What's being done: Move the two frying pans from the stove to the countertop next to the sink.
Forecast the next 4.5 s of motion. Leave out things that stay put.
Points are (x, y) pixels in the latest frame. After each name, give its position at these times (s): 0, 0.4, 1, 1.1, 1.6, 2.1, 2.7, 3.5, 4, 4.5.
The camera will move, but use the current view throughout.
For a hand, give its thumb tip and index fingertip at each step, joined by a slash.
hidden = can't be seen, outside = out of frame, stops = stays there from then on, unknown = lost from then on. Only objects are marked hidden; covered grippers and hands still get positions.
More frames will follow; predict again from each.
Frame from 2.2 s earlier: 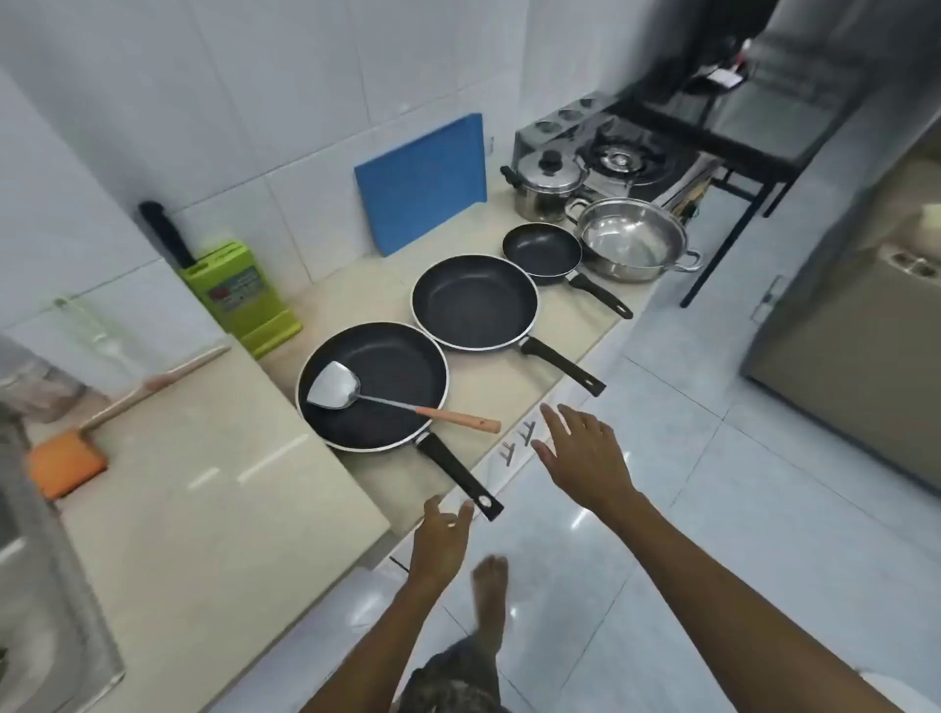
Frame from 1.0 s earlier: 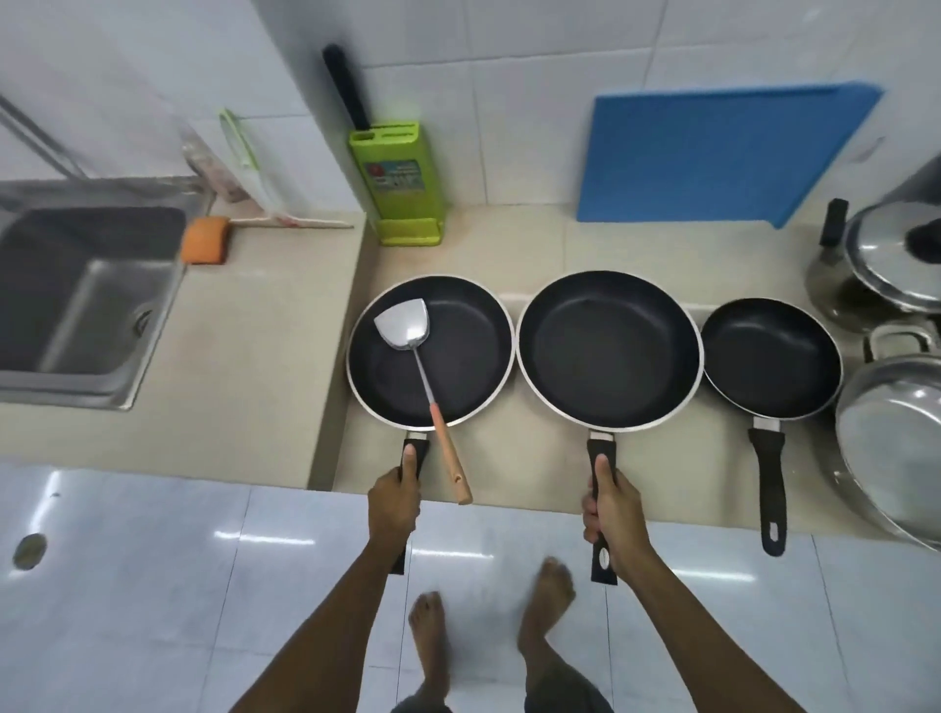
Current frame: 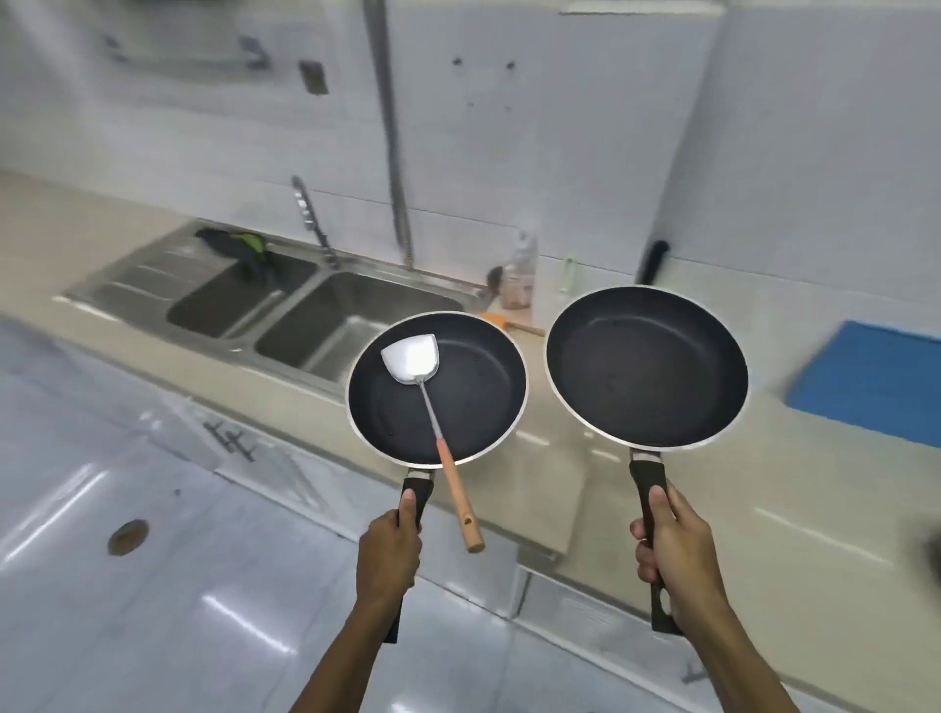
large black frying pan: (437, 390) (149, 386) outside outside outside outside outside outside outside outside
large black frying pan: (647, 368) (372, 323) (133, 274) (115, 269) (26, 246) (36, 210) (61, 204) (77, 212) (86, 211) (87, 211)
metal spatula with wooden handle: (437, 429) (161, 423) outside outside outside outside outside outside outside outside
left hand: (407, 491)/(421, 539) (160, 492)/(192, 527) outside outside outside outside outside outside outside outside
right hand: (655, 491)/(637, 477) (391, 414)/(378, 415) (155, 324)/(143, 328) (131, 317)/(123, 320) (10, 287)/(7, 286) outside outside/(9, 228) (7, 230)/(19, 232) (13, 226)/(24, 230) (8, 221)/(21, 228)

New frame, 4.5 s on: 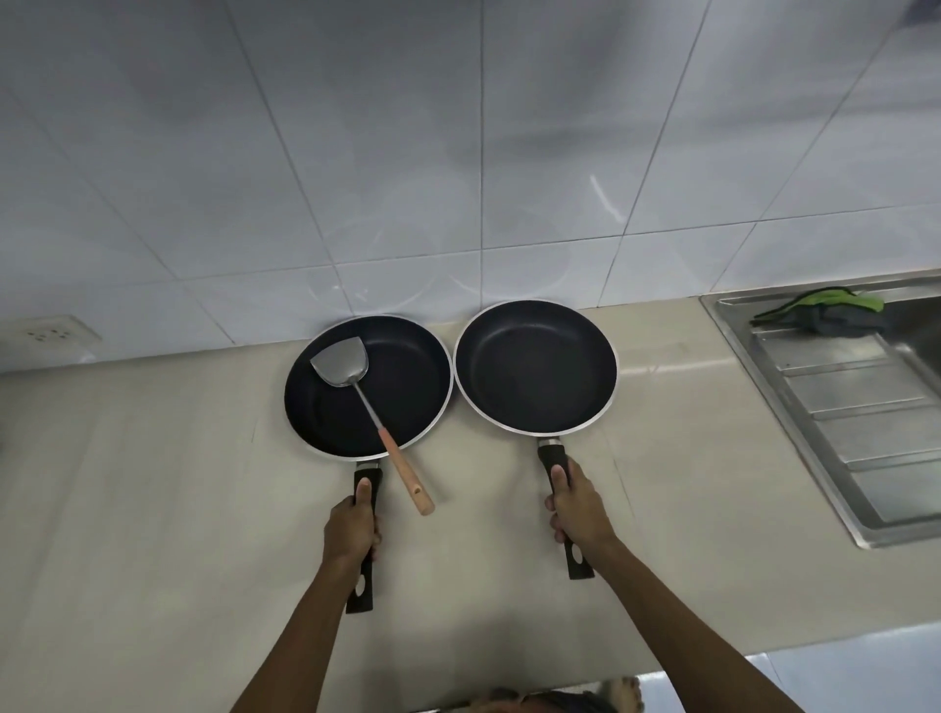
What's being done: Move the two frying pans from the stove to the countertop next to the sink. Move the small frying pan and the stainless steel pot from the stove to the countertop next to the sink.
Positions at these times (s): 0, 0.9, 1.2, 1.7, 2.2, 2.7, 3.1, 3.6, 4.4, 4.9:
left hand: (362, 482)/(377, 522) (386, 589)/(385, 629) (567, 670)/(522, 646) outside outside outside outside outside outside outside
right hand: (557, 466)/(553, 463) (563, 531)/(567, 548) (653, 639)/(647, 587) outside outside outside outside outside outside outside

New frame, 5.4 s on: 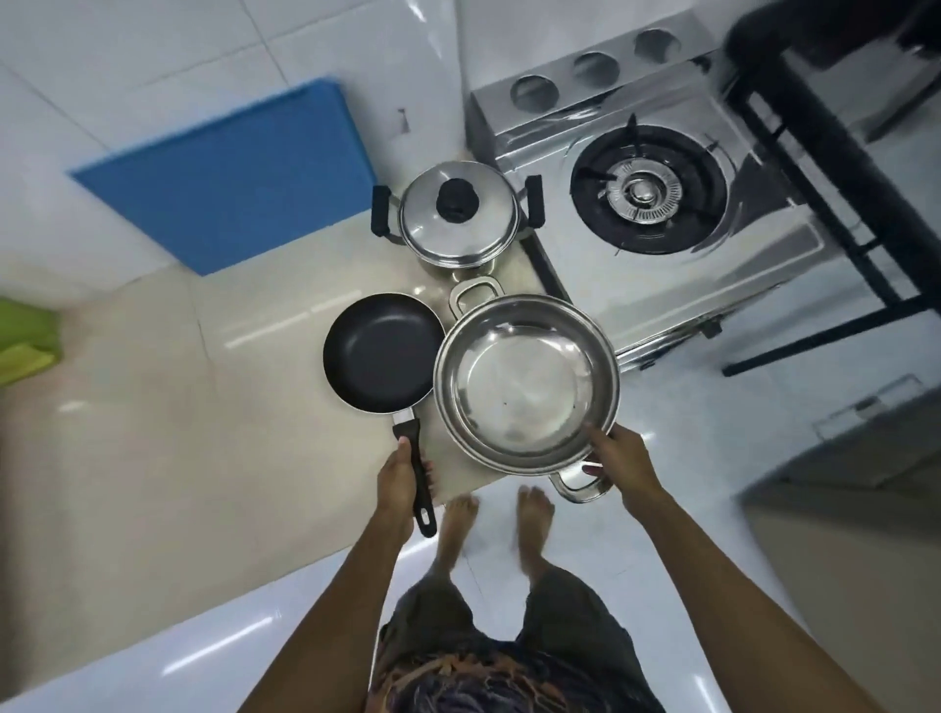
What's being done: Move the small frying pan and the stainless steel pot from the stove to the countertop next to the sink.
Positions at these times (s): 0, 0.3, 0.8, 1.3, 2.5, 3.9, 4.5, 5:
small black frying pan: (384, 353) (382, 353) (230, 425) outside outside outside outside outside
wide stainless steel pot: (526, 384) (525, 381) (455, 420) (36, 586) outside outside outside outside
left hand: (406, 439)/(430, 457) (405, 440)/(427, 460) (263, 533)/(306, 542) outside outside outside outside outside
right hand: (587, 426)/(582, 433) (591, 431)/(580, 433) (530, 453)/(520, 457) (107, 626)/(141, 632) outside outside outside outside

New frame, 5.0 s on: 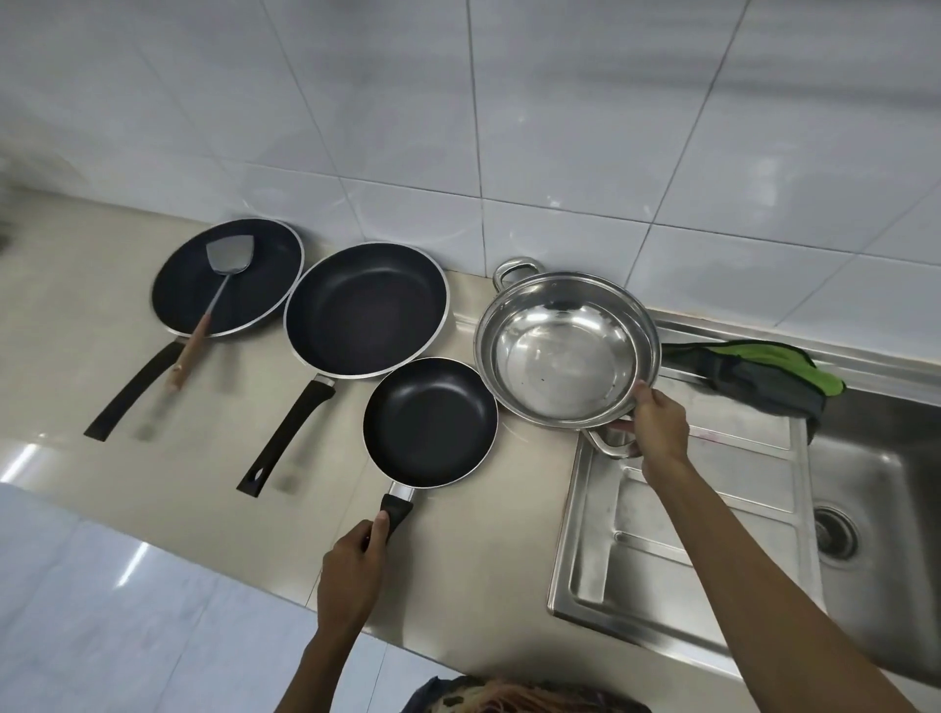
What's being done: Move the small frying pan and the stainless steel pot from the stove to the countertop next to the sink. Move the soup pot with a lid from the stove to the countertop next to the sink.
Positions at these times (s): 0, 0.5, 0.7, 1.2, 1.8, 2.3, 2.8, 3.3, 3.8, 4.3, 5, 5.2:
left hand: (378, 513)/(375, 560) (377, 521)/(382, 562) (376, 520)/(382, 562) (376, 520)/(376, 566) (395, 543)/(372, 527) (590, 617)/(555, 556) outside outside unknown
right hand: (639, 388)/(620, 398) (633, 378)/(614, 386) (633, 377)/(614, 384) (632, 376)/(613, 386) (636, 424)/(638, 416) (711, 606)/(721, 555) outside outside unknown

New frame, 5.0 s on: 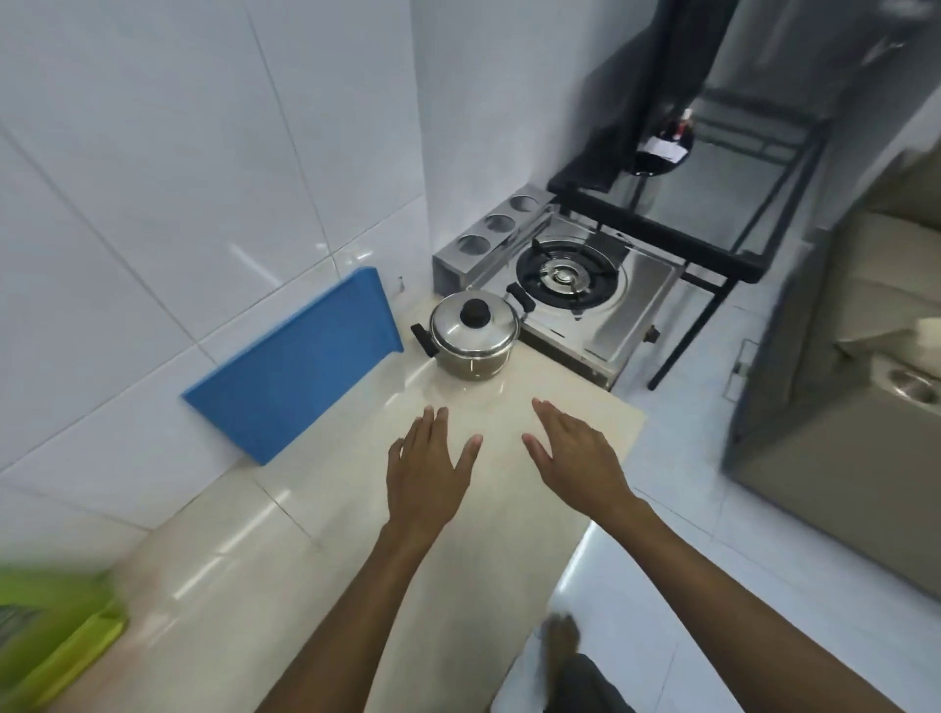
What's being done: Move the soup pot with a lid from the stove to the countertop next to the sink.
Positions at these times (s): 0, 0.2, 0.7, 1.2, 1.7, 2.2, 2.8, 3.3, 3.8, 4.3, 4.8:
lidded steel soup pot with black handles: (473, 332) (473, 332) (473, 332) (471, 337) (381, 465) outside hidden hidden hidden hidden hidden
left hand: (474, 435)/(441, 409) (469, 374)/(438, 368) (432, 335)/(421, 343) (433, 352)/(431, 350) (342, 556)/(345, 535) unknown
right hand: (527, 437)/(539, 404) (528, 363)/(535, 340) (535, 297)/(535, 299) (527, 295)/(518, 293) (437, 371)/(421, 367) outside unknown

